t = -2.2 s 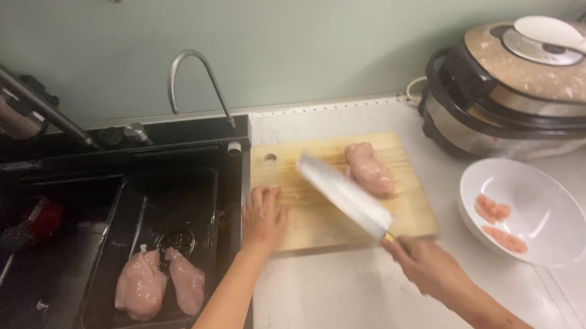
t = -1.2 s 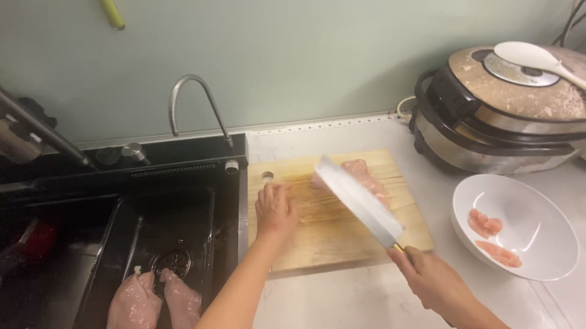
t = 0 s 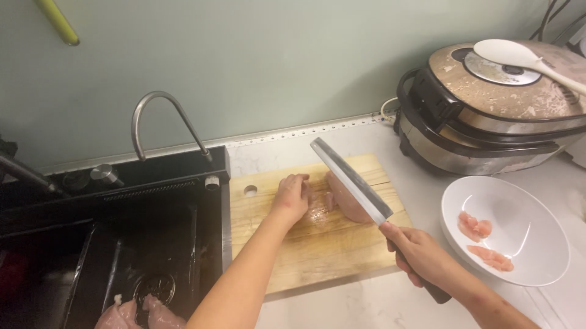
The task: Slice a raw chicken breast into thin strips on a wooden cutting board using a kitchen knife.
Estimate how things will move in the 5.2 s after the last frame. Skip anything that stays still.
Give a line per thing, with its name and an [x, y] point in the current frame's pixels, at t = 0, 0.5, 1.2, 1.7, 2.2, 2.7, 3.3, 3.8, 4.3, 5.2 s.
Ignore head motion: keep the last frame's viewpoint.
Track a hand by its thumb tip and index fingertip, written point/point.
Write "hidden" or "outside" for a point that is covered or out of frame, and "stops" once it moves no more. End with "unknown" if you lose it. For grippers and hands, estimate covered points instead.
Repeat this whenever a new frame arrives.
kitchen cleaver with black handle: [368, 200] [361, 203] [385, 210] [365, 224] [366, 257] [379, 262] [380, 220] [381, 225] [369, 221] [345, 226]
small raw chicken slice: [306, 190] [378, 214] [490, 252] stops
small raw chicken slice: [329, 200] [329, 200] [334, 201] [303, 218] [303, 219] [303, 221] [309, 215] [309, 221] [310, 217] [295, 213]
left hand: [306, 185]/[306, 176] [416, 181]/[414, 171] [333, 200]/[329, 186] [293, 230]/[278, 207] [279, 242]/[270, 223] [277, 243]/[271, 223] [303, 215]/[304, 201] [307, 221]/[309, 225] [309, 219]/[309, 216] [284, 217]/[285, 215]
right hand: [386, 222]/[392, 253] [387, 236]/[389, 262] [402, 236]/[407, 267] [389, 261]/[399, 277] [398, 291]/[414, 312] [408, 295]/[424, 303] [402, 251]/[412, 286] [405, 254]/[415, 287] [393, 249]/[401, 282] [360, 260]/[365, 269]

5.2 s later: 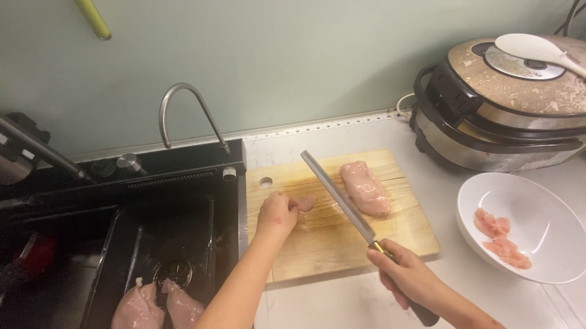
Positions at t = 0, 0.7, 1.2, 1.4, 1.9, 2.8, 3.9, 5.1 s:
kitchen cleaver with black handle: [353, 217] [323, 234] [314, 218] [323, 214] [352, 203] [373, 220] [400, 191] [367, 230]
small raw chicken slice: [305, 204] [306, 203] [307, 200] [292, 205] [323, 194] [387, 173] [501, 223] [501, 223]
small raw chicken slice: hidden hidden hidden hidden [336, 208] hidden [338, 193] [304, 204]
left hand: [294, 208]/[295, 206] [313, 203]/[293, 211] [312, 203]/[301, 199] [290, 209]/[286, 210] [237, 206]/[237, 192] [401, 170]/[405, 167] [333, 195]/[336, 185] [288, 230]/[280, 210]
right hand: [368, 250]/[372, 259] [343, 250]/[347, 274] [327, 240]/[337, 258] [340, 230]/[344, 250] [375, 216]/[376, 242] [394, 225]/[388, 249] [419, 215]/[412, 241] [389, 266]/[399, 282]

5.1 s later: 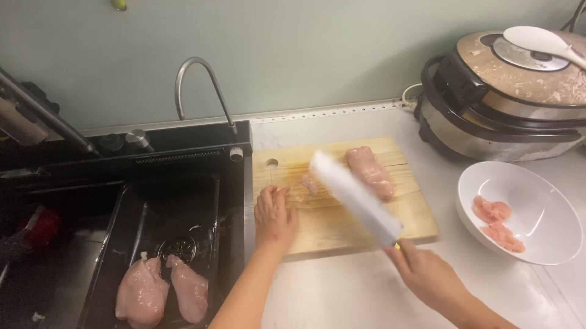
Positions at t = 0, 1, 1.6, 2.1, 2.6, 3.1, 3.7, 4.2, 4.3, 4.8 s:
kitchen cleaver with black handle: [370, 212] [389, 193] [387, 188] [409, 187] [414, 177] [409, 182] [375, 218] [382, 223] [381, 221] [396, 194]
raw chicken breast: [370, 173] [370, 173] [370, 173] [380, 175] [385, 173] [375, 170] stops
small raw chicken slice: [309, 185] [316, 190] [476, 190] [475, 196] stops
small raw chicken slice: hidden hidden hidden hidden hidden [354, 172] [338, 179] [325, 184] [322, 186] [331, 182]
left hand: [293, 209]/[286, 189] [317, 193]/[314, 175] [492, 192]/[495, 162] [374, 170]/[367, 162] [367, 168]/[376, 160] [352, 181]/[352, 177] [301, 202]/[301, 178] [304, 194]/[303, 178] [310, 191]/[309, 178] [327, 187]/[321, 189]
right hand: [390, 246]/[399, 262] [409, 228]/[407, 254] [411, 232]/[406, 252] [423, 211]/[416, 238] [427, 202]/[420, 229] [423, 206]/[417, 233] [397, 248]/[407, 264] [403, 246]/[414, 255] [400, 249]/[409, 264] [412, 220]/[411, 248]

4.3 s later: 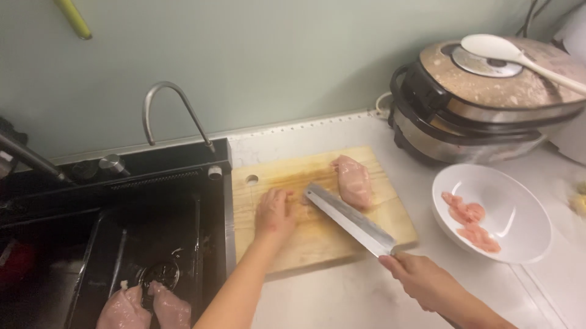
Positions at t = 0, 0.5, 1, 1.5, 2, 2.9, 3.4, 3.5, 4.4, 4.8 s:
kitchen cleaver with black handle: [363, 231] [376, 204] [371, 202] [356, 192] [393, 179] [386, 179] [388, 181] [388, 181] [356, 197] [331, 240]
raw chicken breast: [353, 183] [353, 183] [353, 183] [353, 183] [356, 179] [341, 185] [336, 182] [327, 191] stops
small raw chicken slice: [304, 200] [313, 195] [316, 186] [450, 196] [460, 211] stops
small raw chicken slice: hidden hidden hidden hidden hidden [354, 174] [354, 174] [354, 174] [279, 206] [280, 208]
left hand: [292, 206]/[291, 193] [310, 201]/[304, 203] [315, 181]/[316, 183] [459, 196]/[457, 186] [336, 167]/[326, 170] [328, 196]/[331, 187] [322, 179]/[322, 178] [336, 174]/[335, 172] [278, 204]/[278, 196] [252, 224]/[245, 204]
right hand: [384, 258]/[394, 272] [392, 229]/[394, 256] [377, 229]/[383, 238] [377, 236]/[372, 234] [406, 208]/[396, 220] [398, 204]/[393, 218] [402, 208]/[396, 221] [401, 206]/[395, 220] [373, 226]/[373, 231] [355, 267]/[366, 256]

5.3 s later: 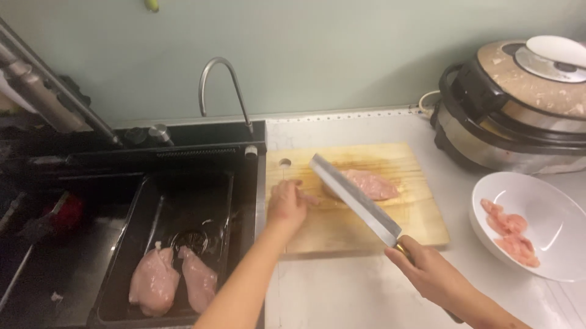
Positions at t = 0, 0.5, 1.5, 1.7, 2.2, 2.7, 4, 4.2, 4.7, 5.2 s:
kitchen cleaver with black handle: [371, 213] [391, 209] [409, 178] [409, 177] [401, 173] [400, 174] [381, 183] [359, 189] [343, 187] [347, 202]
raw chicken breast: [364, 186] [364, 186] [372, 175] [370, 157] [348, 144] [345, 174] [335, 192] [330, 195] stops
small raw chicken slice: [309, 197] [392, 173] hidden hidden hidden hidden hidden hidden hidden hidden
left hand: [300, 200]/[300, 186] [393, 178]/[399, 165] [365, 173]/[352, 157] [372, 146]/[368, 137] [352, 123]/[344, 118] [338, 132]/[340, 153] [324, 161]/[312, 147] [322, 158]/[314, 154] [328, 161]/[320, 158] [330, 162]/[321, 158]
right hand: [388, 252]/[403, 260] [396, 229]/[397, 242] [412, 215]/[414, 221] [414, 212]/[415, 219] [408, 205]/[409, 222] [406, 202]/[409, 221] [395, 204]/[390, 219] [375, 211]/[368, 227] [349, 204]/[345, 223] [357, 221]/[351, 242]

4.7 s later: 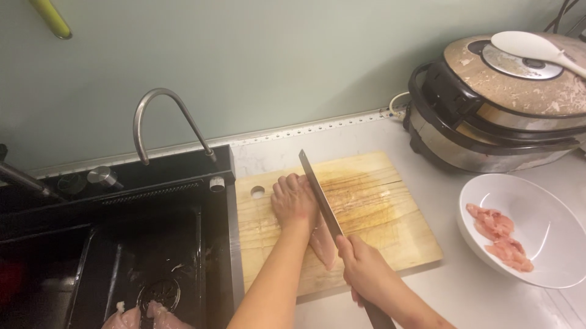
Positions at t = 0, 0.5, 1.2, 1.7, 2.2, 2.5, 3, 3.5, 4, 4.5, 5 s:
kitchen cleaver with black handle: [330, 218] [336, 232] [332, 226] [381, 207] [328, 199] [356, 203] [327, 219] [330, 230] [348, 267] [349, 219] [391, 208]
left hand: [307, 184]/[299, 181] [310, 183]/[300, 180] [306, 186]/[297, 181] [308, 186]/[297, 181] [307, 189]/[297, 183] [295, 178]/[290, 178] [301, 180]/[297, 184] stops
right hand: [340, 237]/[338, 258] [351, 255]/[347, 279] [346, 246]/[345, 266] [392, 229]/[385, 248] [335, 203]/[334, 215] [369, 223]/[364, 239] [339, 244]/[341, 265] [344, 244]/[343, 266] [369, 295]/[370, 319] [361, 234]/[353, 248] [411, 222]/[396, 248]

